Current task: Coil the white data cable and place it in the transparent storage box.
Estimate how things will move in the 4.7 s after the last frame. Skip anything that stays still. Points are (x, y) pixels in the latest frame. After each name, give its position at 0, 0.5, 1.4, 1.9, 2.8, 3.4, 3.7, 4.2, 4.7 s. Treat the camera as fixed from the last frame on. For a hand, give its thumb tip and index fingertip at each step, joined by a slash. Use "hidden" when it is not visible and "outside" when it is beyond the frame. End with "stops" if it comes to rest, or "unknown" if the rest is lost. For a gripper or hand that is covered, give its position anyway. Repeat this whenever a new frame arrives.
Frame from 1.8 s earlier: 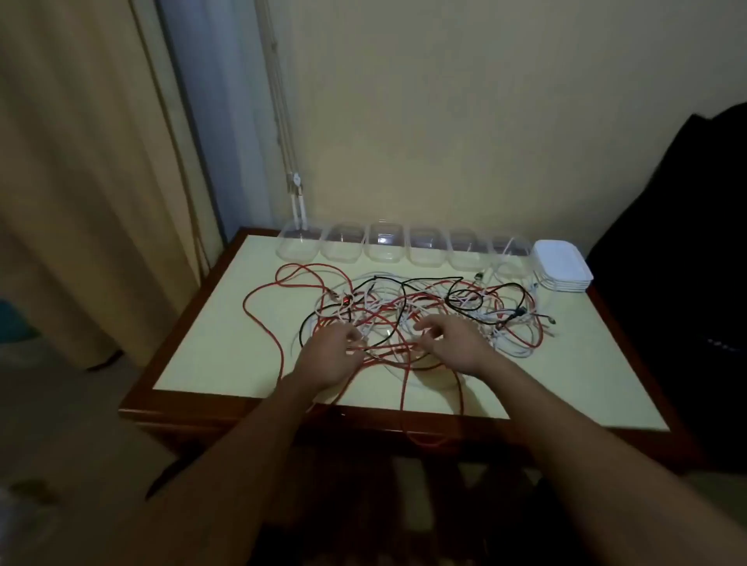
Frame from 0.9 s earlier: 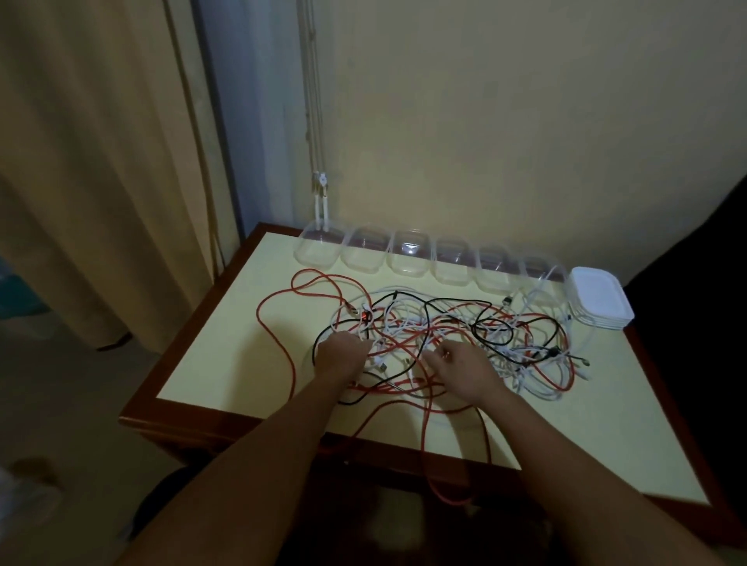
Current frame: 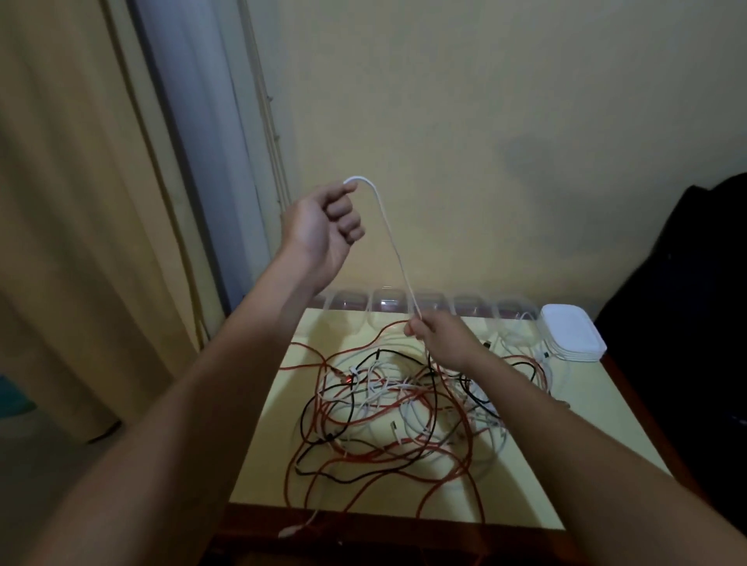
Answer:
white data cable: (389, 233) (473, 105) (416, 330) (421, 314) (414, 329) (363, 285) (368, 285) (411, 320) (405, 325)
left hand: (344, 195)/(351, 192) (355, 213)/(362, 211) (362, 281)/(380, 281) (411, 320)/(436, 328) (388, 291)/(414, 295) (321, 269)/(344, 259) (335, 247)/(338, 231) (399, 271)/(419, 287) (397, 282)/(431, 286)
right hand: (412, 320)/(406, 336) (492, 159)/(500, 164) (449, 313)/(450, 324) (447, 287)/(445, 299) (426, 301)/(424, 325) (459, 311)/(461, 324) (424, 299)/(427, 312) (419, 275)/(433, 305) (430, 289)/(436, 306)

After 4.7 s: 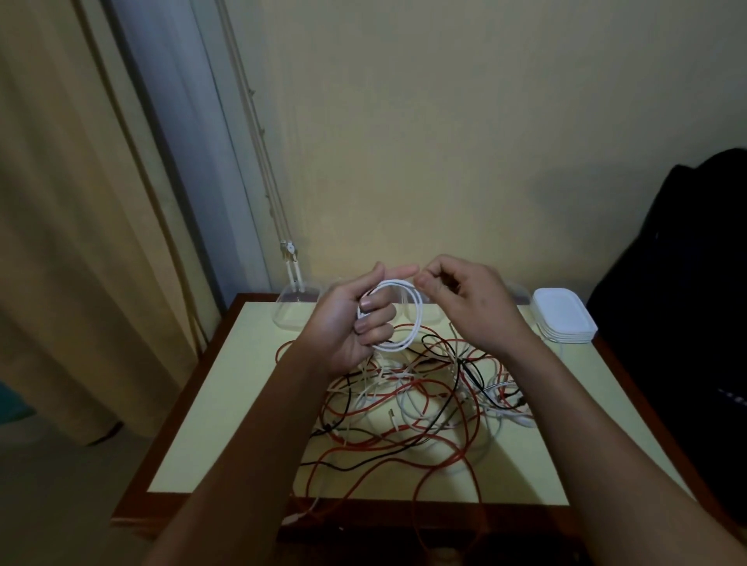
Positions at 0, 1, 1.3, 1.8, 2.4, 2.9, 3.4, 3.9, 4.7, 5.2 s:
white data cable: (394, 313) (368, 273) (369, 252) (372, 288) (372, 291) (352, 273) (362, 289) (419, 325) (404, 321) (413, 321)
left hand: (385, 270)/(419, 273) (336, 252)/(359, 247) (331, 238)/(357, 233) (337, 261)/(362, 258) (335, 253)/(362, 249) (324, 256)/(342, 234) (352, 267)/(356, 250) (413, 293)/(437, 297) (382, 274)/(407, 277) (390, 275)/(416, 274)
right hand: (418, 276)/(425, 292) (471, 252)/(459, 266) (475, 204)/(463, 219) (461, 302)/(450, 313) (440, 312)/(453, 284) (445, 294)/(442, 305) (445, 316)/(444, 331) (436, 293)/(442, 314) (434, 311)/(428, 326) (466, 327)/(463, 330)

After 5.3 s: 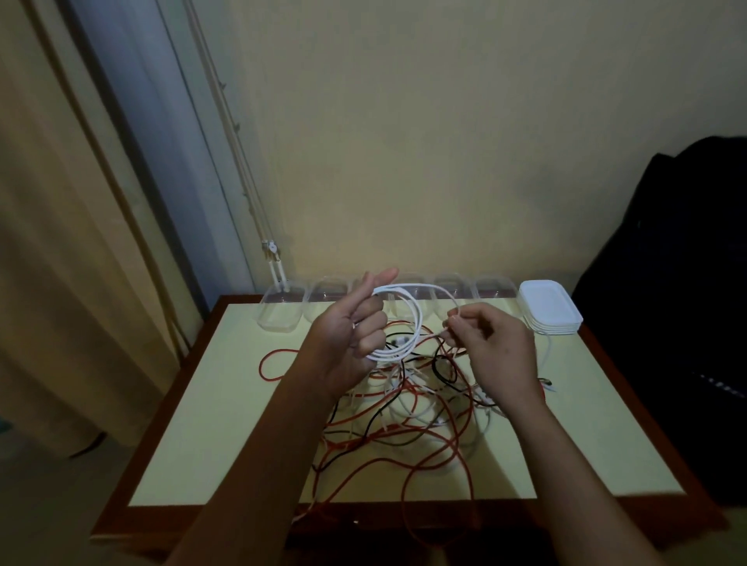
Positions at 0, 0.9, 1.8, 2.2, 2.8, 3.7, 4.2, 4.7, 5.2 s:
white data cable: (396, 321) (396, 330) (385, 306) (385, 310) (392, 317) (415, 335) (377, 324) (381, 305) (403, 310)
left hand: (373, 279)/(398, 277) (386, 291)/(402, 283) (360, 261)/(388, 261) (358, 266)/(385, 259) (363, 287)/(388, 276) (385, 315)/(410, 305) (347, 289)/(365, 288) (351, 278)/(365, 267) (371, 285)/(387, 274)
right hand: (454, 320)/(451, 320) (415, 313)/(393, 321) (481, 305)/(475, 306) (450, 335)/(450, 333) (439, 323)/(435, 319) (412, 347)/(413, 337) (447, 347)/(454, 358) (440, 332)/(436, 336) (444, 322)/(440, 319)

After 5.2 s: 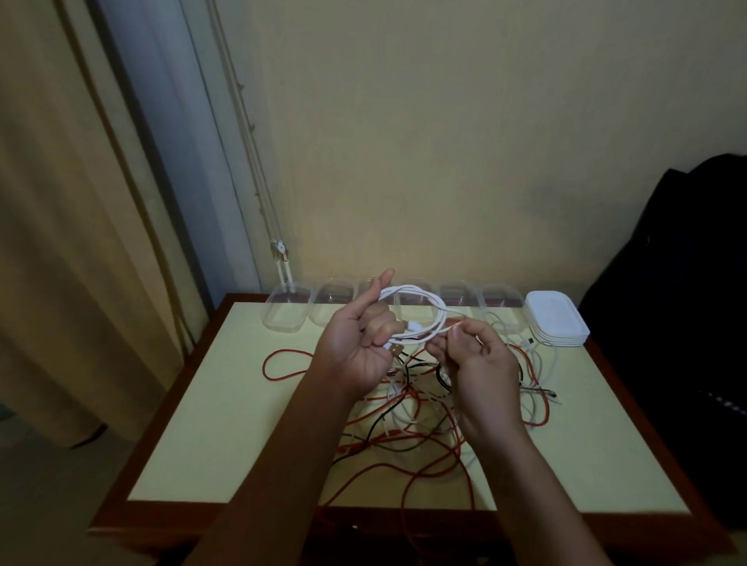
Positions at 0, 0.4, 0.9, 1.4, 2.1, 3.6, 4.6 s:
white data cable: (412, 314) (410, 309) (417, 327) (401, 339) (394, 330) (416, 335) (402, 344)
left hand: (382, 288)/(398, 277) (383, 281)/(396, 275) (387, 300)/(402, 294) (380, 307)/(394, 307) (360, 293)/(374, 291) (392, 318)/(406, 326) (382, 320)/(390, 330)
right hand: (453, 328)/(449, 325) (423, 329)/(404, 322) (404, 336)/(397, 331) (415, 369)/(416, 384) (417, 375)/(417, 371) (433, 338)/(414, 328) (422, 360)/(423, 347)

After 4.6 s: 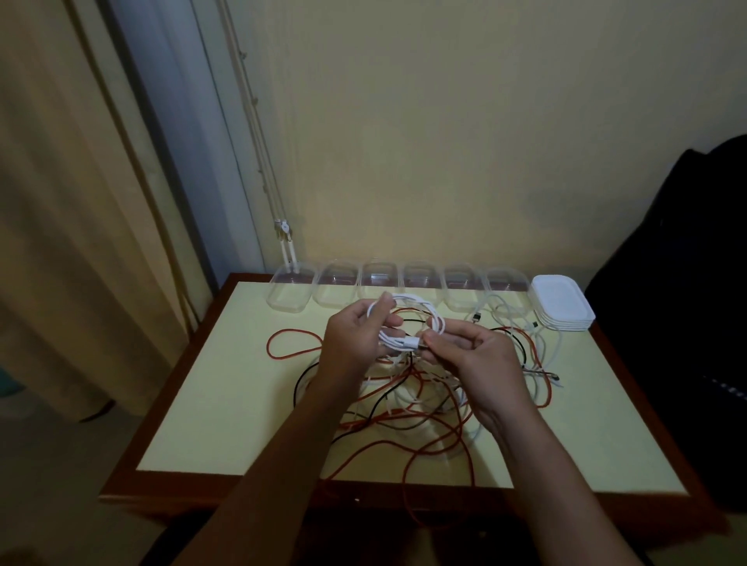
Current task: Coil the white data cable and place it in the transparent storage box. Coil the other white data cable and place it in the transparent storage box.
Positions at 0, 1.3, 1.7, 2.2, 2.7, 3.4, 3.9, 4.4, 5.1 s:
white data cable: (407, 323) (384, 334) (352, 323) (320, 293) (289, 275) (288, 292) stops
white data cable: hidden hidden hidden hidden hidden hidden (367, 357) (398, 315) (466, 227)
left hand: (388, 299)/(395, 309) (390, 351)/(356, 306) (350, 336)/(323, 305) (256, 363)/(250, 348) (262, 339)/(253, 320) (262, 333)/(251, 322) (313, 368)/(303, 358) (381, 354)/(372, 367) (399, 268)/(393, 283)
right hand: (427, 339)/(428, 327) (410, 335)/(412, 331) (376, 314)/(375, 309) (335, 289)/(336, 284) (289, 270)/(290, 266) (324, 299)/(325, 295) (380, 380)/(368, 368) (422, 310)/(429, 318) (505, 235)/(496, 248)

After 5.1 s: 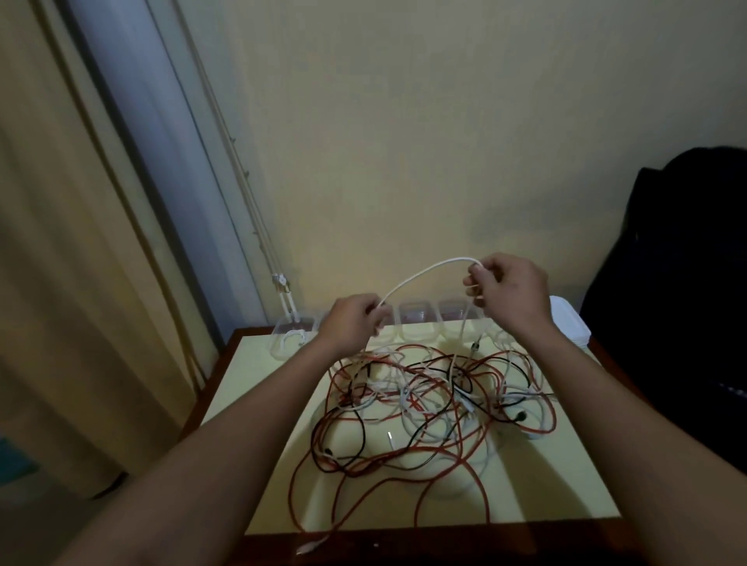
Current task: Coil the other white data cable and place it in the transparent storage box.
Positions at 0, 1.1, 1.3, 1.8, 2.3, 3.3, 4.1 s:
white data cable: (441, 263) (427, 284) (423, 281) (404, 304) (409, 291) (378, 323) (402, 376)
left hand: (385, 307)/(382, 321) (397, 287)/(408, 295) (412, 284)/(420, 292) (381, 299)/(389, 310) (353, 298)/(366, 316) (311, 310)/(330, 308) (376, 340)/(391, 357)
right hand: (476, 266)/(469, 278) (458, 291)/(447, 306) (437, 286)/(428, 307) (423, 303)/(420, 311) (452, 297)/(437, 309) (453, 361)/(457, 375) (402, 335)/(405, 359)

